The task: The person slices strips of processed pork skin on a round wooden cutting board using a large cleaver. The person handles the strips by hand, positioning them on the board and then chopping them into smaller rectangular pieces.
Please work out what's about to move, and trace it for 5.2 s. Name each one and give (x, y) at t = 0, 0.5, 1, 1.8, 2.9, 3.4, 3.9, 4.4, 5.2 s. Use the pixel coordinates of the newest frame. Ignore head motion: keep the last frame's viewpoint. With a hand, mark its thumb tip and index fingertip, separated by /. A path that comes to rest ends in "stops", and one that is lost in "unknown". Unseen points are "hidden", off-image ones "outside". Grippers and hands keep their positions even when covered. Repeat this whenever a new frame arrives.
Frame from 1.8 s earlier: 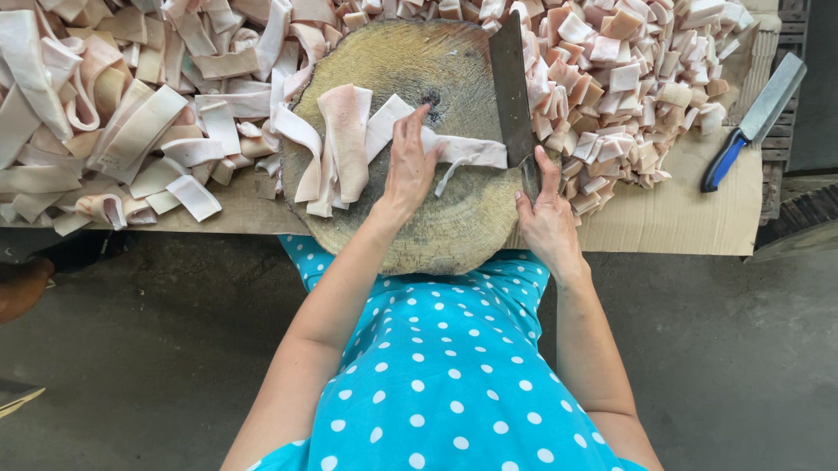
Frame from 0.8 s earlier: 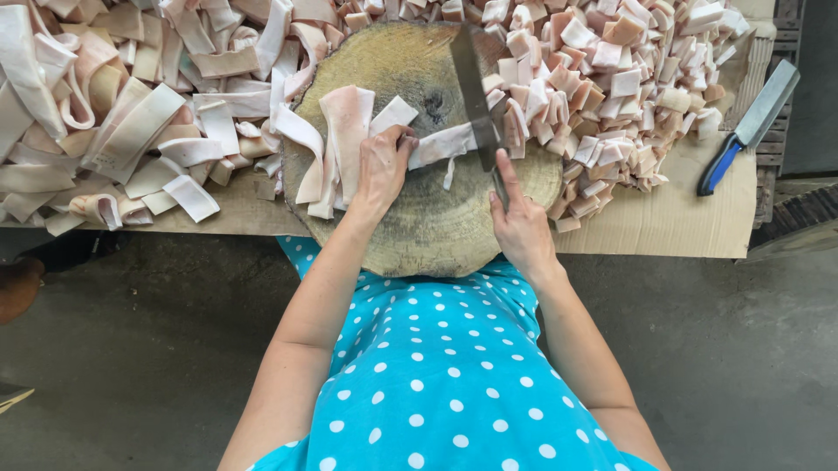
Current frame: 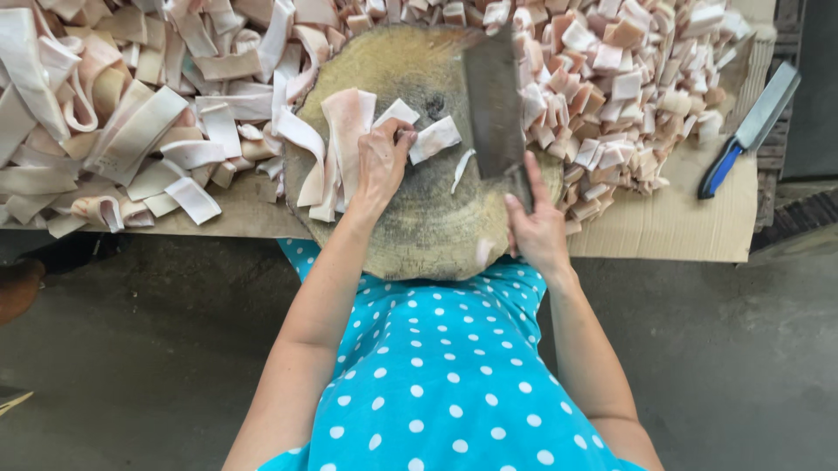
large cleaver: (495, 107) (542, 88) (561, 87) (486, 73) (498, 106) (499, 104) (505, 87) (577, 69) (471, 84)
ragged pork skin strip: (432, 140) (455, 121) (451, 124) (457, 131) hidden hidden hidden hidden hidden
wide pinkish pork skin strip: (348, 135) (348, 135) (348, 135) (348, 135) (347, 137) (444, 148) (436, 151) (440, 145) (437, 141)
left hand: (412, 133)/(409, 130) (454, 148)/(453, 126) (420, 125)/(409, 103) (435, 126)/(427, 103) (344, 152)/(326, 125) (426, 142)/(421, 135) (400, 157)/(393, 153) (410, 147)/(406, 144) (413, 140)/(407, 136)
right hand: (508, 200)/(532, 154) (540, 174)/(581, 122) (549, 186)/(601, 146) (491, 187)/(521, 140) (511, 197)/(536, 154) (511, 193)/(537, 147) (501, 196)/(537, 157) (546, 193)/(601, 145) (492, 192)/(530, 151)

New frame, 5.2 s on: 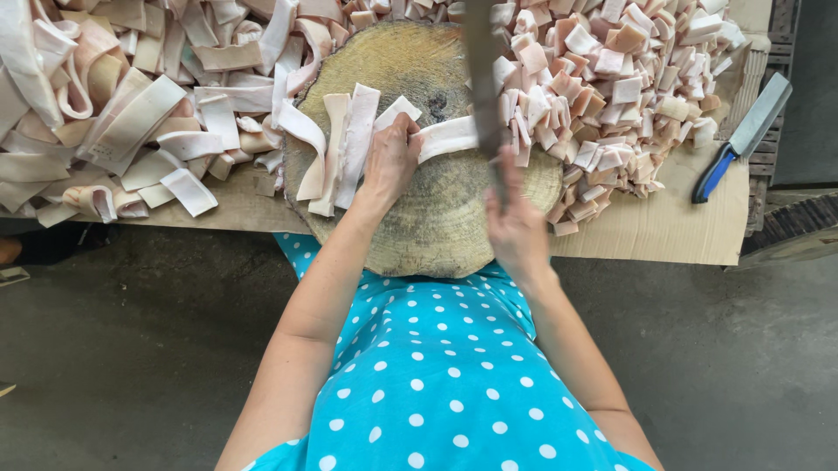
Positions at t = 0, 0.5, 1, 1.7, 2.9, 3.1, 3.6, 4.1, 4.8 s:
large cleaver: (482, 81) (560, 76) (494, 100) (459, 97) (483, 97) (467, 109) (512, 95) (516, 87) (477, 99)
wide pinkish pork skin strip: (444, 137) (446, 136) (462, 131) (454, 137) hidden hidden hidden hidden hidden
white pork skin strip: (356, 144) (356, 144) (356, 144) (356, 144) (356, 144) (356, 144) (337, 120) (460, 141) (426, 151)
left hand: (419, 136)/(413, 132) (426, 134)/(420, 132) (440, 138)/(441, 135) (419, 120)/(420, 104) (391, 100)/(403, 81) (372, 153)/(362, 116) (338, 121)/(328, 121) (424, 161)/(422, 127) (385, 163)/(382, 156)
right hand: (498, 190)/(539, 149) (525, 189)/(580, 148) (508, 196)/(531, 150) (482, 203)/(490, 152) (503, 201)/(530, 155) (493, 206)/(509, 159) (525, 185)/(547, 134) (528, 179)/(551, 130) (496, 190)/(513, 143)

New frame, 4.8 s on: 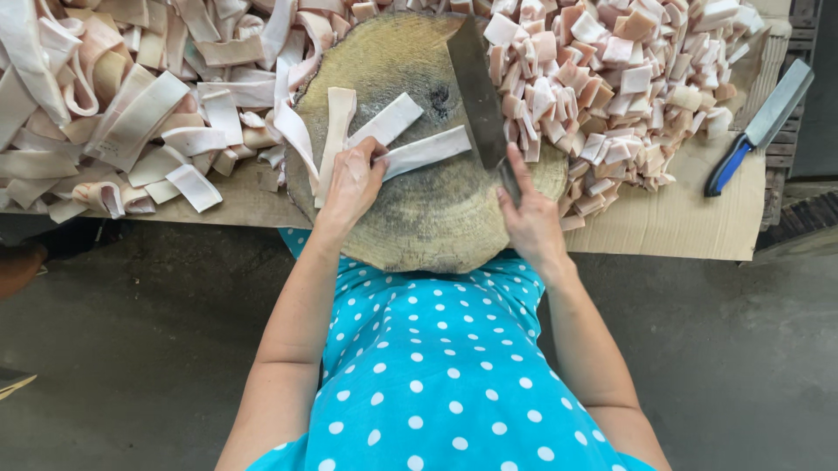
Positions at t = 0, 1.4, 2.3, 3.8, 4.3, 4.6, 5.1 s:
large cleaver: (477, 98) (485, 100) (537, 72) (507, 93) (507, 92) (543, 72) (498, 75)
white pork skin strip: (424, 152) (433, 149) (457, 136) hidden hidden hidden hidden
flat white pork skin strip: (384, 127) (384, 127) (384, 127) (435, 136) (439, 134) (445, 134) (435, 136)
left hand: (385, 163)/(382, 156) (415, 147)/(413, 141) (446, 131)/(444, 129) (426, 146)/(424, 138) (406, 135)/(400, 129) stops
right hand: (497, 190)/(512, 142) (504, 193)/(520, 146) (529, 184)/(567, 136) (517, 188)/(542, 137) (518, 187)/(543, 141) (528, 180)/(567, 144) (508, 188)/(531, 138)

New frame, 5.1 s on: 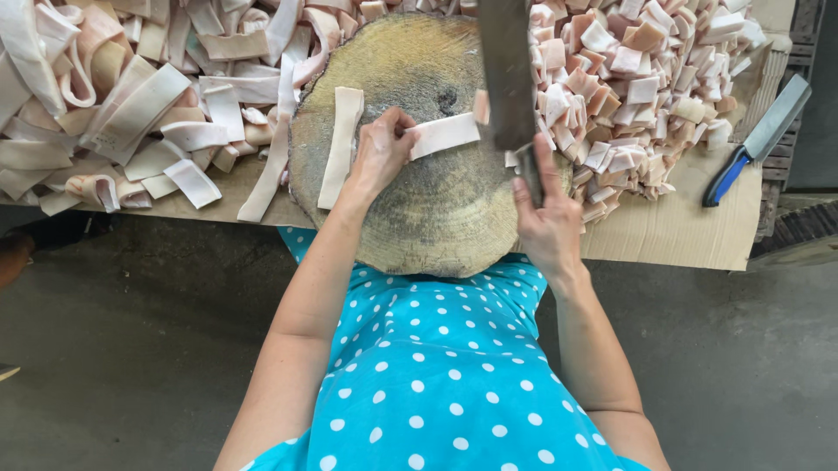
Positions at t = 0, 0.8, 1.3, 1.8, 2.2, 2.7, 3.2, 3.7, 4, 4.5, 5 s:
large cleaver: (507, 76) (546, 73) (484, 90) (446, 103) (477, 95) (523, 92) (518, 96) (519, 99) (517, 100) (471, 95) (519, 75)
flat white pork skin strip: (441, 135) (458, 141) (453, 135) (447, 138) hidden hidden hidden hidden hidden hidden hidden
cream pork skin strip: (340, 147) (340, 147) (340, 147) (340, 147) (346, 125) (391, 97) (459, 154) (472, 147) (454, 135) (440, 138) (446, 138)
left hand: (416, 132)/(409, 125) (432, 138)/(430, 138) (435, 132)/(436, 129) (436, 139)/(431, 133) (367, 138)/(350, 116) (389, 134)/(389, 121) (425, 172)/(415, 155) (435, 174)/(432, 159) (420, 152)/(417, 138) (400, 153)/(393, 143) (418, 149)/(410, 143)
right hand: (513, 189)/(537, 140) (529, 188)/(569, 142) (495, 196)/(517, 148) (475, 200)/(485, 151) (501, 214)/(527, 167) (535, 191)/(562, 147) (526, 198)/(554, 148) (521, 199)/(552, 153) (522, 196)/(552, 149) (491, 195)/(509, 146) (514, 184)/(566, 149)

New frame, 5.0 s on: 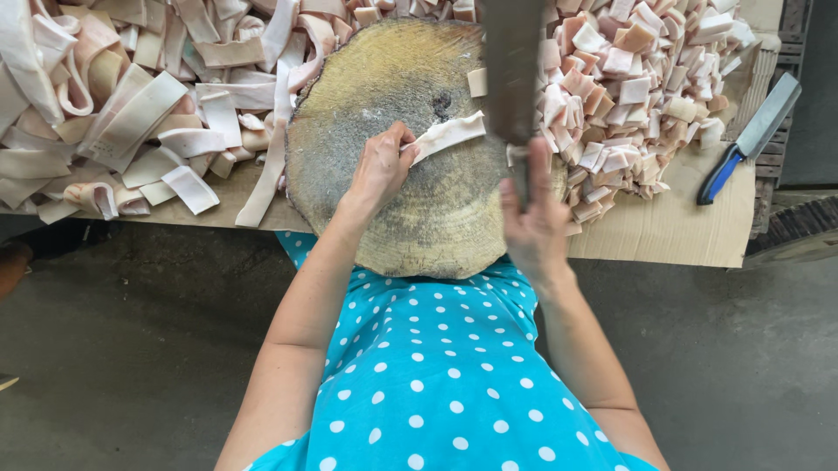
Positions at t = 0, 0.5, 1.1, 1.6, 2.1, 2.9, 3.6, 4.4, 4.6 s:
large cleaver: (513, 72) (549, 73) (541, 75) (477, 81) (472, 104) (503, 84) (514, 76) (465, 96) (476, 99)
long narrow pork skin strip: (270, 173) (270, 173) (270, 173) (270, 173) (274, 156) (431, 150) (420, 148) (433, 146) (414, 154)
left hand: (415, 148)/(407, 143) (429, 140)/(426, 137) (434, 138)/(435, 128) (420, 139)/(426, 139) (275, 183)/(257, 166) (439, 136)/(425, 142) (384, 161)/(378, 158) (394, 156)/(390, 146) (382, 157)/(380, 147)
right hand: (510, 181)/(561, 145) (529, 188)/(574, 143) (524, 192)/(569, 148) (491, 201)/(515, 151) (491, 199)/(502, 155) (510, 187)/(545, 133) (511, 194)/(551, 160) (484, 192)/(509, 144) (492, 191)/(512, 141)

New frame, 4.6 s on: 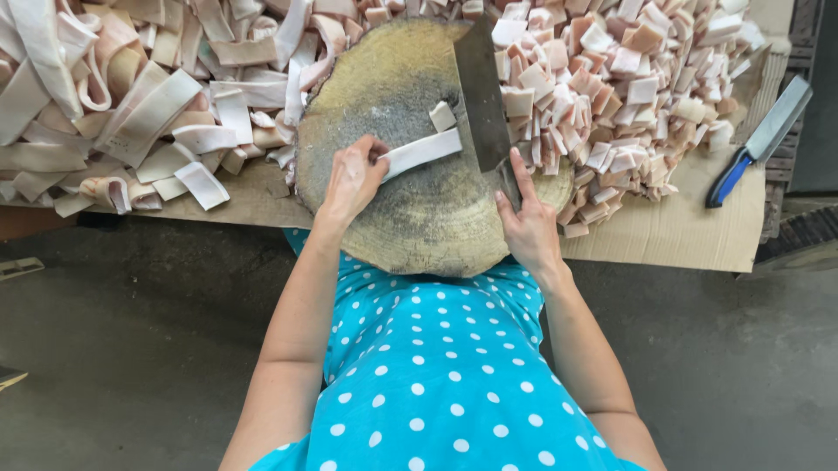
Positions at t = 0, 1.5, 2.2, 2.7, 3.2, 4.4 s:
large cleaver: (482, 99) (467, 92) (544, 81) (493, 99) (488, 76) (478, 89)
long narrow pork skin strip: (419, 153) (441, 137) (478, 100) (460, 127) (440, 149) (447, 146)
left hand: (386, 156)/(384, 146) (425, 137)/(422, 130) (485, 102)/(466, 101) (459, 132)/(447, 140) (435, 143)/(431, 138) (442, 151)/(438, 132)
right hand: (496, 191)/(517, 142) (492, 194)/(508, 146) (535, 203)/(580, 157) (505, 202)/(535, 158) (503, 194)/(531, 150) (497, 194)/(514, 146)

